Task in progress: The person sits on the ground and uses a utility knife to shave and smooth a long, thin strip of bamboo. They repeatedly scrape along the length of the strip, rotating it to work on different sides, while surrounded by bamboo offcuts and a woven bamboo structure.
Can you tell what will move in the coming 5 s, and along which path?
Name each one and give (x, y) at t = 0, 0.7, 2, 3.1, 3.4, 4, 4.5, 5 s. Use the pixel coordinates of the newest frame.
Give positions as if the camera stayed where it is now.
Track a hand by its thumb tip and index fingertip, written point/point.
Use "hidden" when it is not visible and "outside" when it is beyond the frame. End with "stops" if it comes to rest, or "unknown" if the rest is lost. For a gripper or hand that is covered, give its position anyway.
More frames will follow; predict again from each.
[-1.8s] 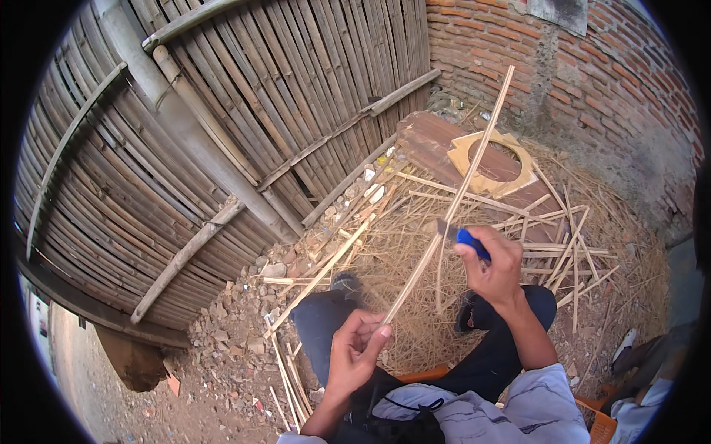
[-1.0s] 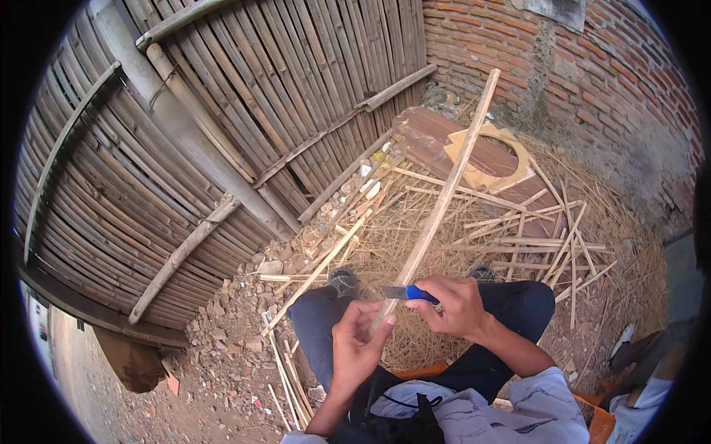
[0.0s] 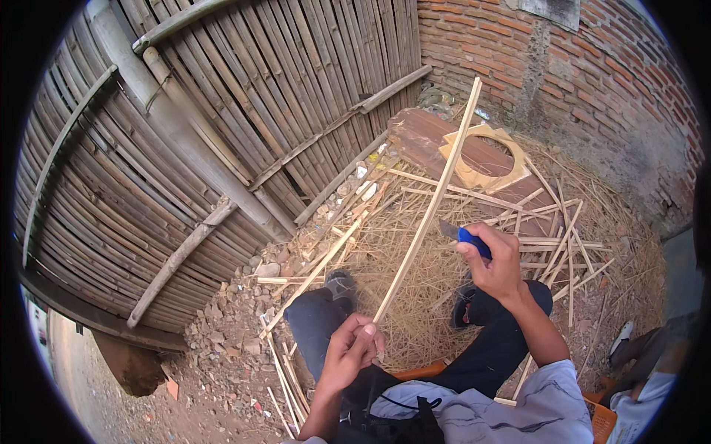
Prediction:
long thin bamboo strip: (435, 201) (448, 195) (363, 222) (451, 207) (451, 208) (450, 194) (443, 170) (442, 167)
blue utility knife: (465, 236) (410, 298) (475, 182) (474, 208) (473, 210) (461, 214) (419, 266) (411, 276)
left hand: (372, 327)/(378, 326) (385, 319)/(389, 314) (331, 318)/(345, 323) (402, 286)/(409, 279) (405, 283)/(418, 286) (397, 286)/(418, 286) (412, 293)/(410, 278) (412, 283)/(397, 303)
right hand: (456, 246)/(464, 236) (405, 309)/(412, 294) (469, 191)/(474, 175) (447, 220)/(439, 211) (446, 223)/(437, 213) (453, 228)/(447, 217) (415, 281)/(423, 260) (413, 285)/(417, 268)

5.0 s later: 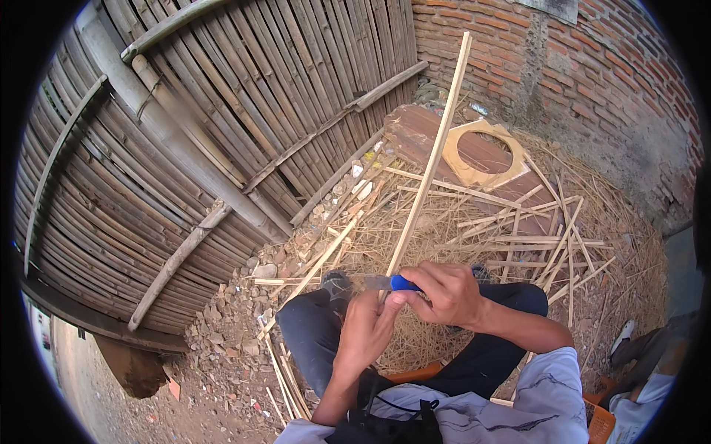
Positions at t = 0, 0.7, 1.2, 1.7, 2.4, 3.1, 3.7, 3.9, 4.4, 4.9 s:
long thin bamboo strip: (431, 169) (430, 168) (429, 181) (438, 230) (401, 188) (420, 179) (422, 179) (427, 179) (425, 207) (427, 207)
blue utility knife: (398, 283) (399, 277) (404, 268) (504, 170) (401, 276) (395, 288) (398, 285) (398, 286) (430, 241) (431, 242)
left hand: (400, 290)/(386, 309) (383, 282)/(388, 305) (381, 287)/(385, 302) (367, 325)/(369, 344) (365, 302)/(382, 314) (386, 300)/(387, 289) (387, 302)/(387, 300) (385, 303)/(385, 297) (379, 318)/(378, 298) (378, 320)/(376, 301)
right hand: (401, 292)/(404, 275) (400, 288)/(405, 268) (401, 280)/(413, 262) (493, 174)/(496, 172) (399, 287)/(405, 269) (393, 300)/(400, 280) (396, 298)/(403, 277) (397, 297)/(405, 276) (423, 252)/(434, 237) (419, 258)/(431, 241)

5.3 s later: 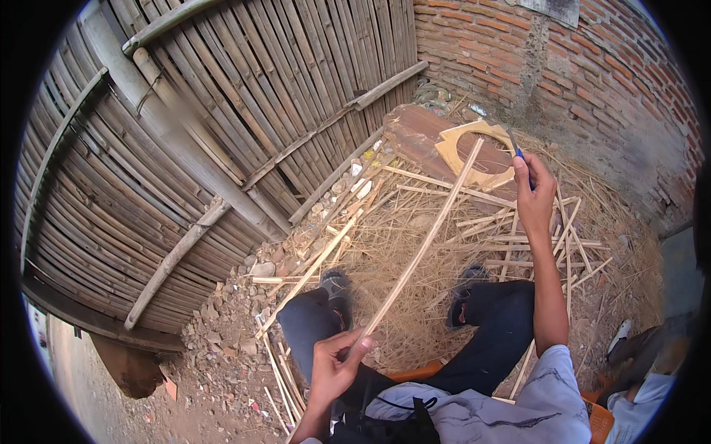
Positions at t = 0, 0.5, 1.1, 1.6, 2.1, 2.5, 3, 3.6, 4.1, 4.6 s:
long thin bamboo strip: (429, 240) (414, 203) (422, 188) (426, 180) (420, 187) (434, 215) (434, 217) (403, 196) (420, 181) (421, 179)
blue utility knife: (520, 155) (410, 261) (404, 280) (400, 290) (396, 290) (462, 196) (462, 203) (428, 237) (390, 288) (394, 275)
left hand: (368, 337)/(371, 325) (365, 312)/(383, 317) (390, 308)/(382, 286) (393, 301)/(381, 284) (388, 302)/(379, 293) (388, 317)/(385, 310) (378, 314)/(378, 307) (360, 301)/(375, 299) (380, 293)/(382, 306) (378, 292)/(379, 292)
right hand: (511, 161)/(510, 165) (406, 273)/(413, 256) (399, 295)/(408, 275) (398, 301)/(405, 283) (396, 301)/(403, 285) (450, 208)/(459, 204) (455, 209)/(460, 206) (424, 247)/(431, 235) (389, 300)/(395, 284) (392, 289)/(400, 271)

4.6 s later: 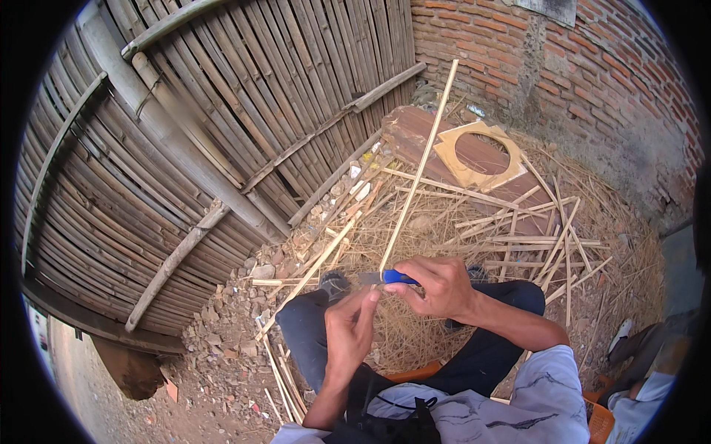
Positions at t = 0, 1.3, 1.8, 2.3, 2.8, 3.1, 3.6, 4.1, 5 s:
long thin bamboo strip: (417, 181) (420, 237) (386, 233) (425, 237) (426, 241) (428, 242) (427, 242) (428, 241) (429, 234)
blue utility knife: (390, 276) (488, 155) (462, 195) (462, 211) (466, 209) (467, 208) (466, 209) stops
left hand: (374, 294)/(375, 294) (366, 332)/(365, 322) (345, 315)/(369, 321) (364, 306)/(386, 310) (363, 301)/(363, 278) (362, 295)/(363, 296) (364, 305)/(372, 295) (360, 284)/(355, 285) unknown
right hand: (388, 291)/(396, 273) (476, 163)/(479, 166) (450, 199)/(436, 190) (435, 219)/(425, 214) (441, 217)/(429, 212) (442, 218)/(430, 213) (440, 217)/(432, 213) stops

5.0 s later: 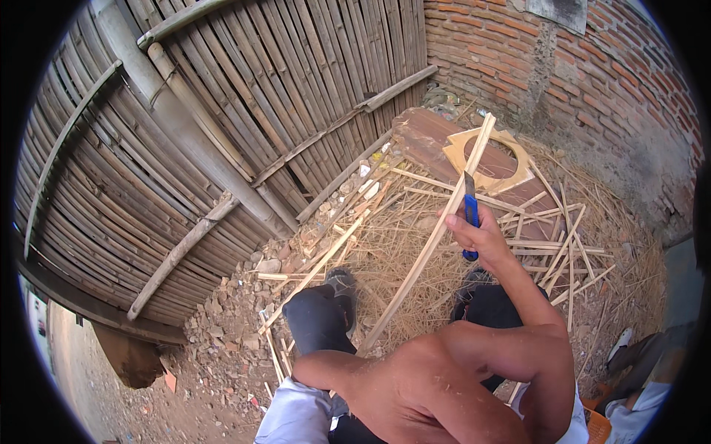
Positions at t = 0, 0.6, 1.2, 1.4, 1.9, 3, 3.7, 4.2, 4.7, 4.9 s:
long thin bamboo strip: (439, 231) (439, 230) (432, 232) (421, 214) (427, 193) (426, 188) (416, 200) (424, 201) stops
blue utility knife: (471, 210) (471, 209) (467, 211) (463, 201) (422, 260) (411, 270) (423, 256) (416, 265) stops
left hand: outside outside/(526, 443) (403, 292)/(411, 289) (392, 284)/(402, 284) (401, 285)/(395, 268) (399, 280)/(399, 281) (386, 284)/(388, 278) (397, 283)/(394, 277) stops
right hand: (447, 218)/(437, 213) (447, 218)/(440, 213) (442, 218)/(434, 213) (456, 210)/(445, 209) (416, 275)/(426, 255) (409, 280)/(417, 263) (416, 267)/(427, 251) (411, 278)/(418, 258) (412, 274)/(422, 255) (412, 274)/(423, 255)

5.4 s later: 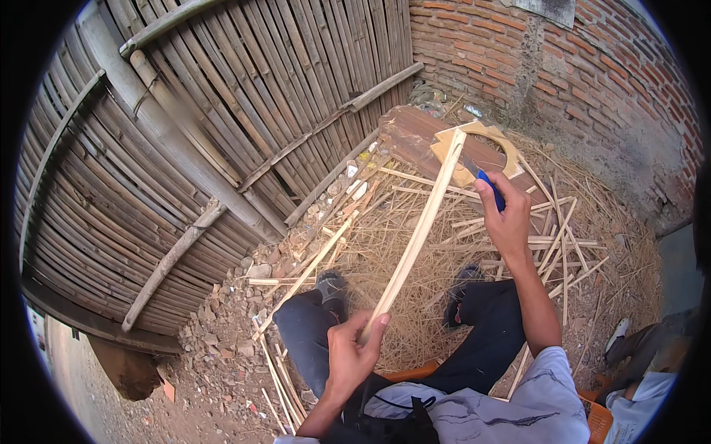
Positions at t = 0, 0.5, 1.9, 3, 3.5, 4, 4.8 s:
long thin bamboo strip: (420, 235) (407, 212) (398, 239) (421, 247) (422, 250) (404, 240) (406, 221)
blue utility knife: (483, 179) (408, 263) (428, 222) (478, 203) (478, 204) (465, 202) (404, 264)
left hand: (385, 315)/(382, 315) (381, 295)/(388, 291) (369, 315)/(373, 312) (373, 330)/(380, 327) (359, 320)/(368, 333) (365, 314)/(376, 323) (374, 298)/(375, 312)
right hand: (474, 185)/(481, 183) (403, 277)/(412, 257) (424, 229)/(431, 217) (453, 209)/(448, 191) (451, 213)/(445, 192) (462, 208)/(453, 200) (400, 279)/(408, 257)

